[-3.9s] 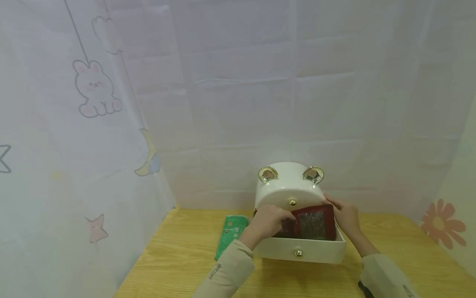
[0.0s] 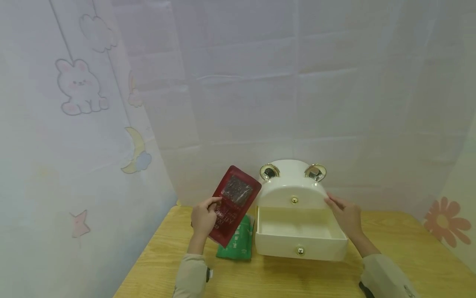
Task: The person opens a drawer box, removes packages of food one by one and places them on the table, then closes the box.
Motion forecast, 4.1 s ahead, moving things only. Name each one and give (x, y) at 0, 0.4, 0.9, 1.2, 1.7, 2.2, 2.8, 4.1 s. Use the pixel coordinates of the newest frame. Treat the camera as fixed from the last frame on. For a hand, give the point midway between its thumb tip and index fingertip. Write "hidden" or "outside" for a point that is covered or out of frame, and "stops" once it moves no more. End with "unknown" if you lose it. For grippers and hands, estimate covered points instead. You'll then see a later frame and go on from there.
dark red food packet: (232, 205) (227, 210) (222, 217) (218, 219) (213, 226) (210, 230) (207, 233) (206, 236)
left hand: (222, 201) (218, 207) (212, 212) (208, 214) (204, 222) (203, 225) (202, 229) (198, 232)

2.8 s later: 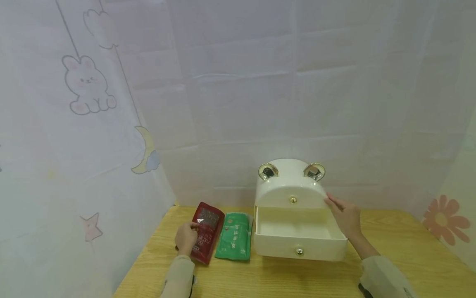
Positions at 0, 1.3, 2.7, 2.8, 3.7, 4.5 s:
left hand: (200, 229) (196, 233) (216, 215) (218, 214) (237, 215) (258, 225)

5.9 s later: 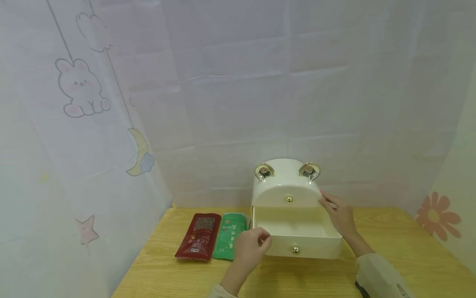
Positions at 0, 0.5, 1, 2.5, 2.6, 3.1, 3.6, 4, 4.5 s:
left hand: (276, 241) (289, 249) (298, 255) (301, 251) (302, 251) (302, 248) (301, 243) (300, 242) (300, 238)

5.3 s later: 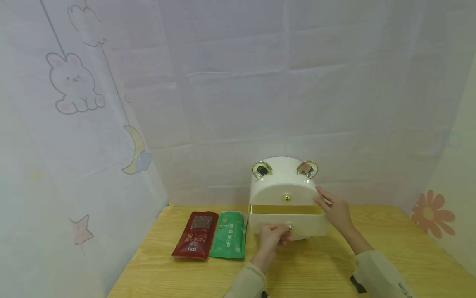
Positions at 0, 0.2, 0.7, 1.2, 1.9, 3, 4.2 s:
left hand: (296, 228) (295, 226) (294, 221) (293, 219) (293, 218) (290, 227) (290, 236)

